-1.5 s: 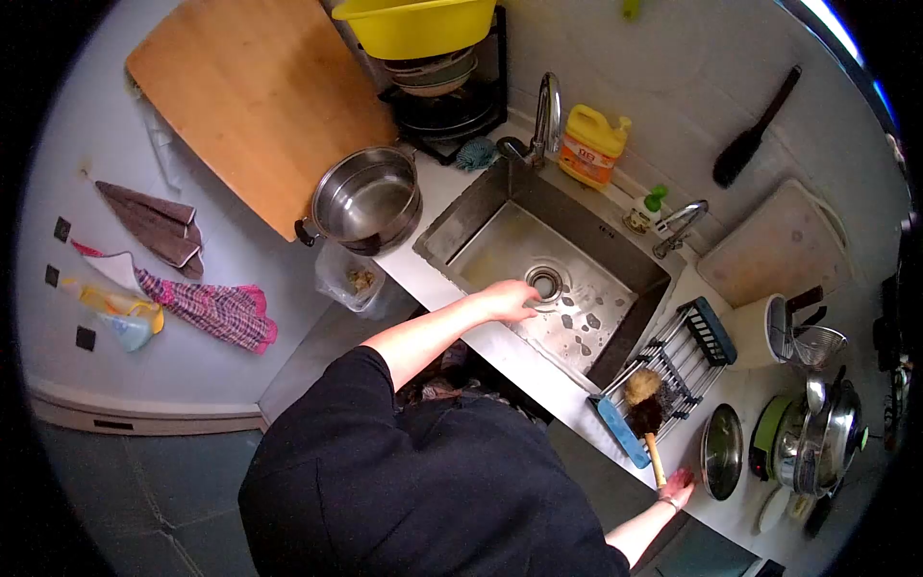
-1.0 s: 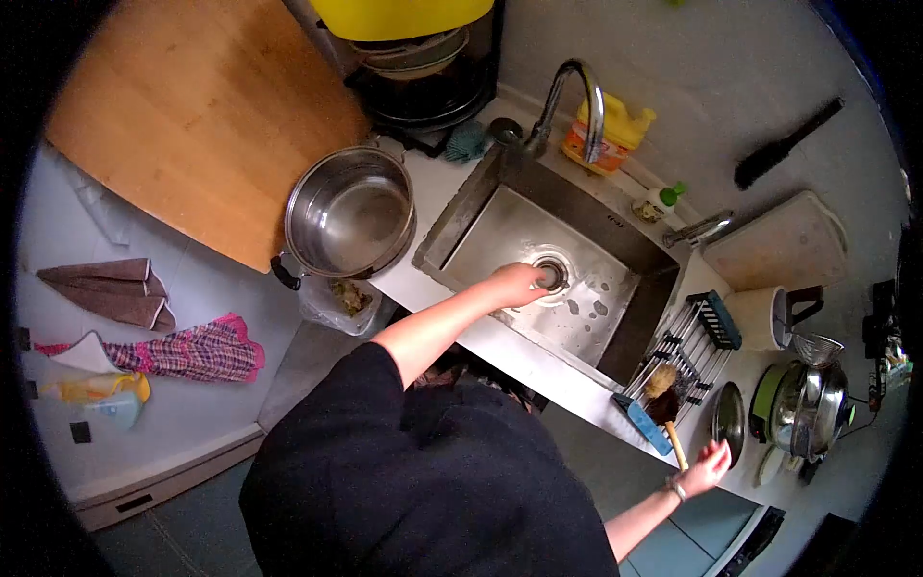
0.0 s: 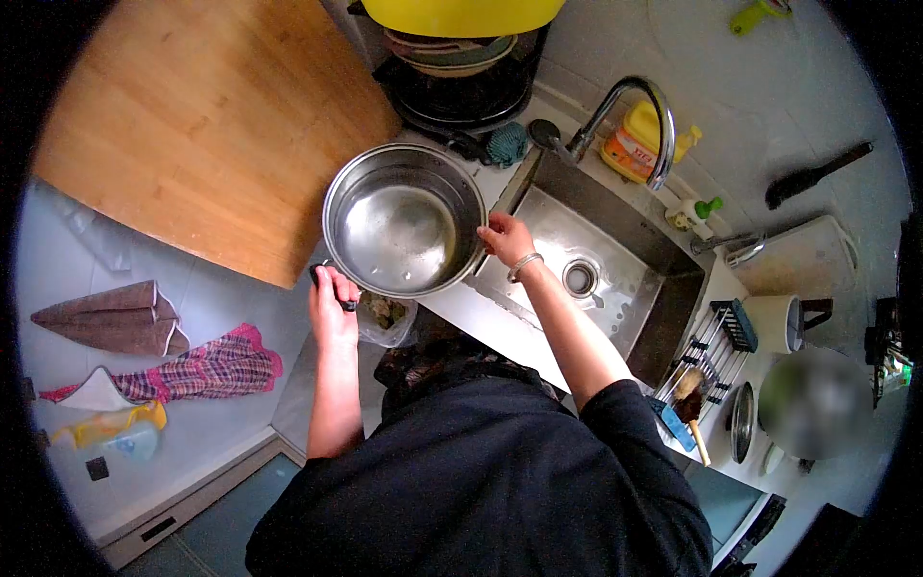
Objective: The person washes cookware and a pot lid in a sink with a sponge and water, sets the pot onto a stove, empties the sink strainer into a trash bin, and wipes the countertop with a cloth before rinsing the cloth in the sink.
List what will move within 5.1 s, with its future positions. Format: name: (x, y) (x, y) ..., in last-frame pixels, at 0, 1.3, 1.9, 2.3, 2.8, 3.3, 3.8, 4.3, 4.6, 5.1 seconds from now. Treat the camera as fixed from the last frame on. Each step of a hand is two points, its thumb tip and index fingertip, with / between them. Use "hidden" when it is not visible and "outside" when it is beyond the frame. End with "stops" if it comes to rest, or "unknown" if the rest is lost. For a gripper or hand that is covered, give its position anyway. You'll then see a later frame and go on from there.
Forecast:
steel pot with black handles: (404, 221) (576, 239) (594, 257) (597, 248) (592, 244) (596, 246) (588, 245) (600, 259) (592, 253) (597, 249)
chrome faucet lever: (557, 146) (557, 146) (557, 146) (557, 146) (559, 144) (562, 147) (559, 153) (550, 152) (564, 157) (574, 156)
left hand: (319, 268)/(335, 276) (572, 332)/(590, 322) (601, 270)/(598, 261) (554, 165)/(547, 164) (574, 155)/(555, 151) (576, 156)/(552, 134) (567, 164)/(551, 145) (566, 175)/(548, 156) (573, 170)/(561, 167) (588, 163)/(571, 168)
right hand: (481, 229)/(485, 223) (614, 256)/(601, 251) (636, 293)/(638, 291) (675, 279)/(671, 285) (668, 288)/(662, 283) (669, 293)/(666, 290) (663, 289)/(659, 284) (671, 300)/(670, 300) (657, 304)/(657, 303) (653, 301)/(652, 299)

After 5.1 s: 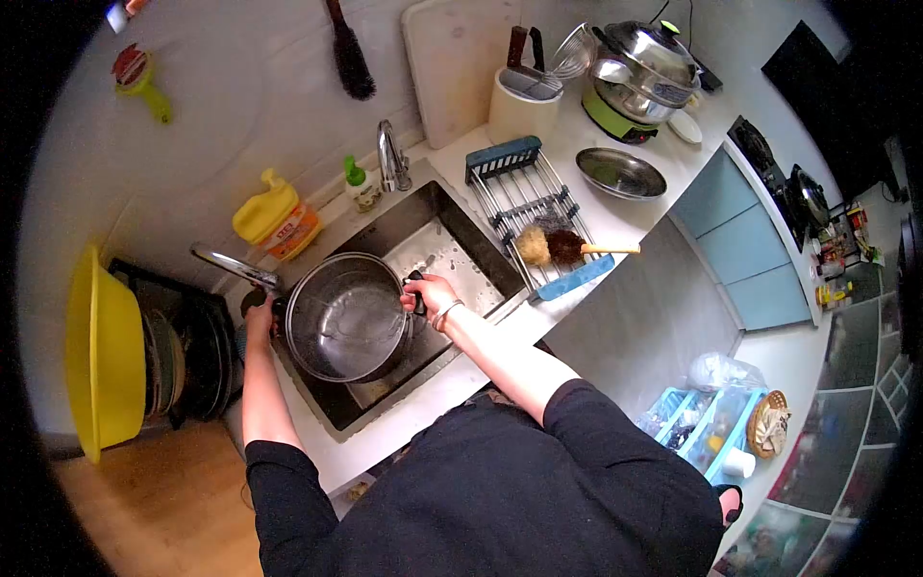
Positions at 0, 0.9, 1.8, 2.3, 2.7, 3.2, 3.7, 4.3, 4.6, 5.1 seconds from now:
steel pot with black handles: (348, 317) (377, 347) (370, 393) (358, 400) (359, 401) (359, 400) (354, 413) (347, 428) stops
tan loofah sponge: (532, 245) (532, 245) (532, 245) (532, 245) (532, 245) (541, 213) (399, 283) (370, 370) (363, 376) (349, 391)
left hand: (273, 295)/(275, 310) (305, 446)/(316, 430) (321, 485)/(326, 475) (309, 478)/(315, 470) (311, 483)/(315, 473) (309, 481)/(312, 473) (313, 487)/(316, 482) (318, 493)/(321, 488) stops
right hand: (409, 284)/(409, 281) (380, 251)/(376, 246) (496, 227)/(493, 216) (360, 372)/(345, 368) (487, 235)/(486, 222) (535, 219)/(533, 207) (406, 285)/(377, 267) (420, 394)/(417, 389) (362, 386)/(359, 378) (348, 402)/(349, 397)

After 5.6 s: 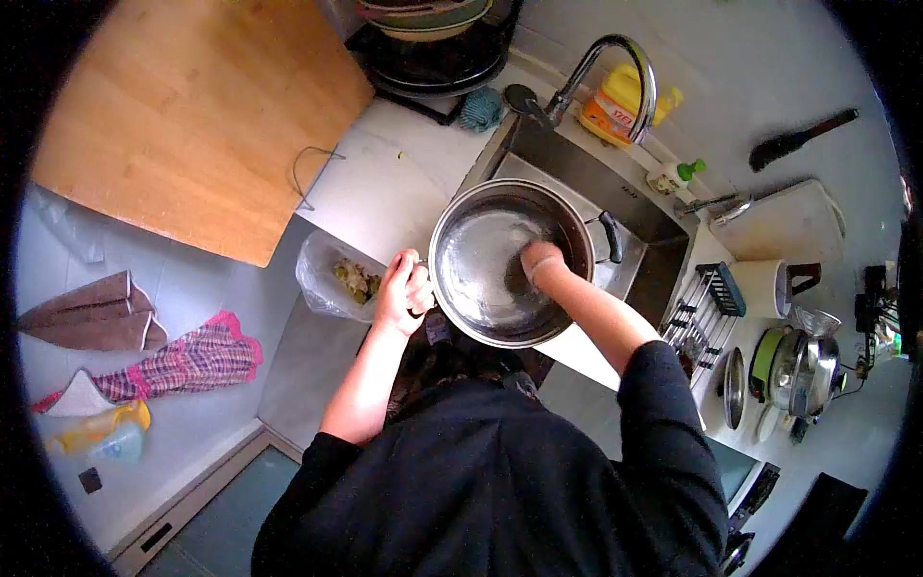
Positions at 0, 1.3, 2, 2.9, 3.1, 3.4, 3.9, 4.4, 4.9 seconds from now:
steel pot with black handles: (511, 264) (513, 276) (515, 277) (530, 276) (534, 279) (549, 277) (542, 286) (574, 248) (637, 217)
tan loofah sponge: (532, 257) (513, 320) (498, 230) (461, 304) (562, 307) (488, 227) (512, 333) (513, 303) (533, 271)
left hand: (404, 254)/(415, 260) (405, 258)/(418, 267) (408, 257)/(419, 265) (422, 249)/(433, 258) (431, 235)/(444, 248) (457, 224)/(468, 241) (440, 238)/(451, 250) (514, 216)/(523, 234) (633, 276)/(617, 275)
right hand: (522, 264)/(525, 262) (502, 306)/(501, 301) (500, 233)/(504, 228) (456, 297)/(460, 307) (564, 329)/(561, 309) (495, 246)/(489, 239) (502, 329)/(496, 322) (521, 316)/(510, 300) (539, 266)/(541, 259)

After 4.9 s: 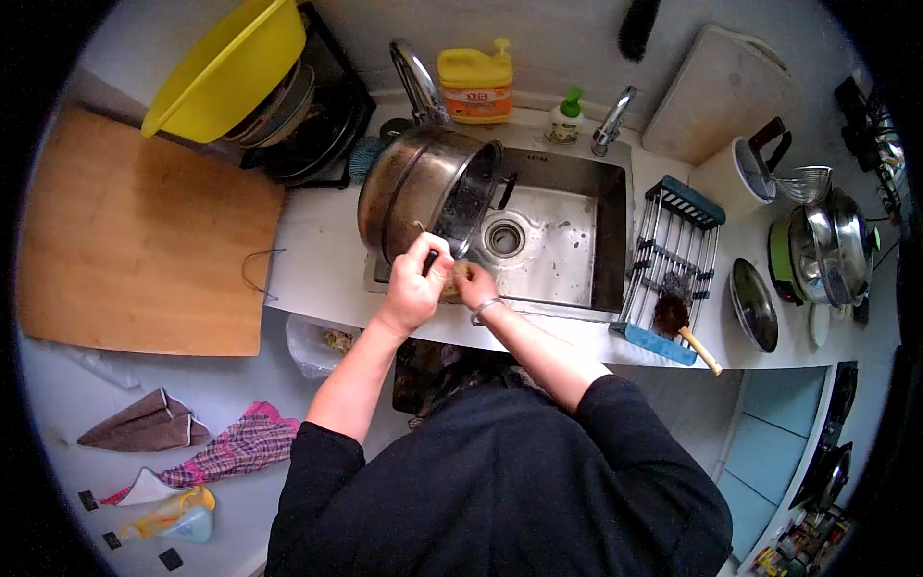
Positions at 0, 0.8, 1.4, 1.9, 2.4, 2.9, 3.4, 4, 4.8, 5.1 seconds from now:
steel pot with black handles: (430, 198) (466, 199) (469, 202) (458, 199) (459, 204) (462, 214) (451, 209) (446, 191) (384, 280) (370, 296)
tan loofah sponge: (456, 278) (474, 268) (465, 247) stops
left hand: (453, 254)/(444, 260) (463, 237)/(464, 245) (379, 170)/(391, 168) (397, 139)/(390, 133) (403, 149)/(390, 139) (412, 163)/(398, 161) (412, 151)/(400, 155) (409, 135)/(400, 148) (299, 318)/(304, 306) (299, 340)/(303, 332)
right hand: (455, 273)/(460, 264) (477, 269)/(479, 259) (567, 195)/(561, 203) (543, 215)/(542, 221) (544, 216)/(544, 224) (547, 213)/(549, 220) (537, 212)/(538, 221) (529, 203)/(533, 210) (443, 196)/(452, 201) (414, 218)/(410, 194)

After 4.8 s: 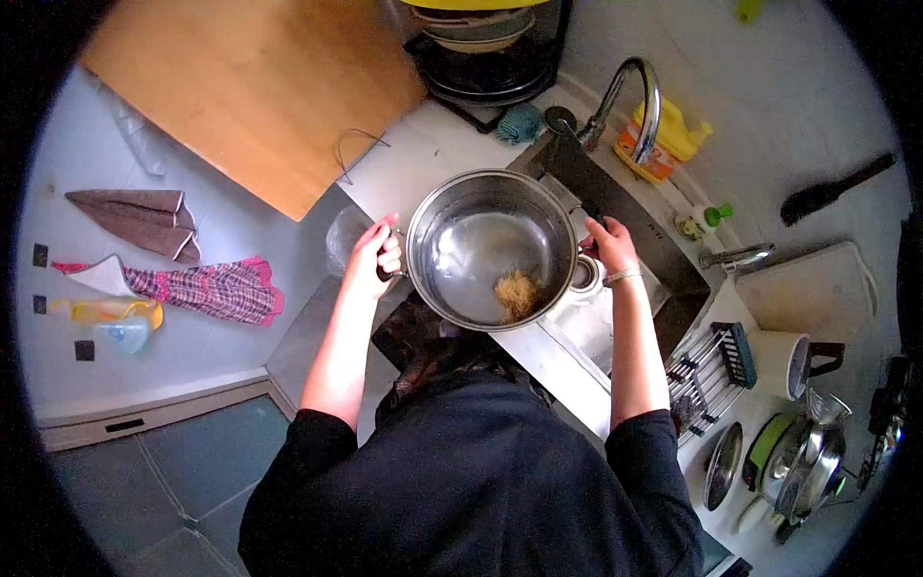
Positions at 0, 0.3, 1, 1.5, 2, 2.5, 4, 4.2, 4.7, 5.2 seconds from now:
steel pot with black handles: (490, 250) (466, 253) (446, 250) (450, 251) (456, 251) (470, 256) (505, 261) (504, 259) (538, 238) (604, 219)
tan loofah sponge: (516, 294) (516, 294) (463, 221) (485, 245) (510, 232) (463, 190) (459, 213) (528, 240) (490, 294) (551, 267)
left hand: (384, 226)/(396, 218) (366, 244)/(376, 240) (366, 245)/(371, 248) (368, 244)/(372, 247) (368, 240)/(374, 244) (380, 247)/(386, 250) (420, 215)/(425, 222) (418, 213)/(422, 222) (498, 217)/(495, 225) (593, 266)/(585, 264)
right hand: (589, 217)/(589, 225) (559, 219)/(569, 197) (453, 229)/(459, 226) (472, 249)/(480, 243) (497, 252)/(499, 240) (478, 178)/(465, 187) (452, 223)/(452, 214) (522, 236)/(525, 240) (491, 300)/(486, 274) (539, 271)/(545, 252)

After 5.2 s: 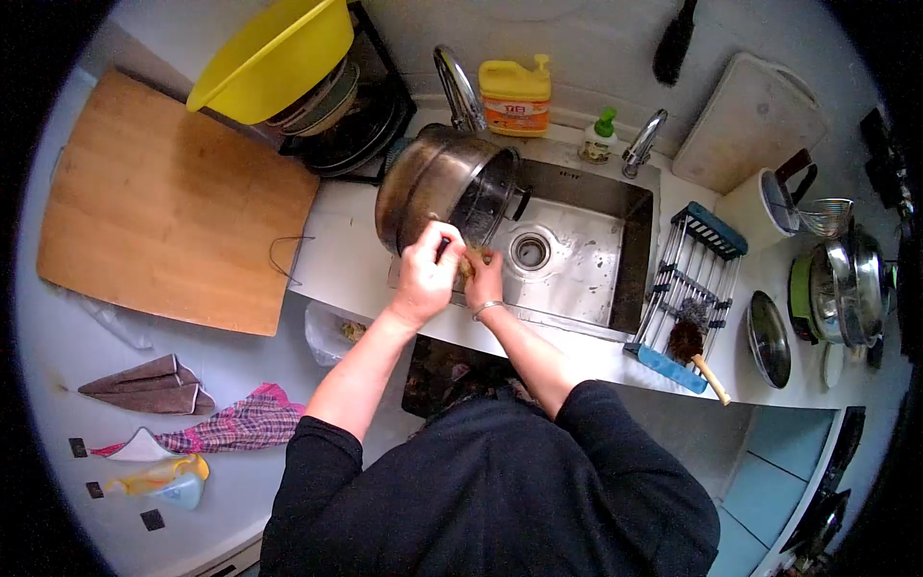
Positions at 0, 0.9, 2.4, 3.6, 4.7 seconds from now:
steel pot with black handles: (447, 196) (445, 202) (491, 210) (495, 206) (428, 242)
tan loofah sponge: (470, 261) (460, 252) (492, 273) stops
left hand: (463, 238)/(456, 241) (437, 228)/(436, 236) (434, 150)/(430, 147) (445, 149)/(445, 158) (338, 250)/(347, 240)
right hand: (470, 270)/(465, 252) (473, 259)/(465, 245) (576, 220)/(574, 226) (591, 222)/(582, 222) (524, 179)/(520, 184)

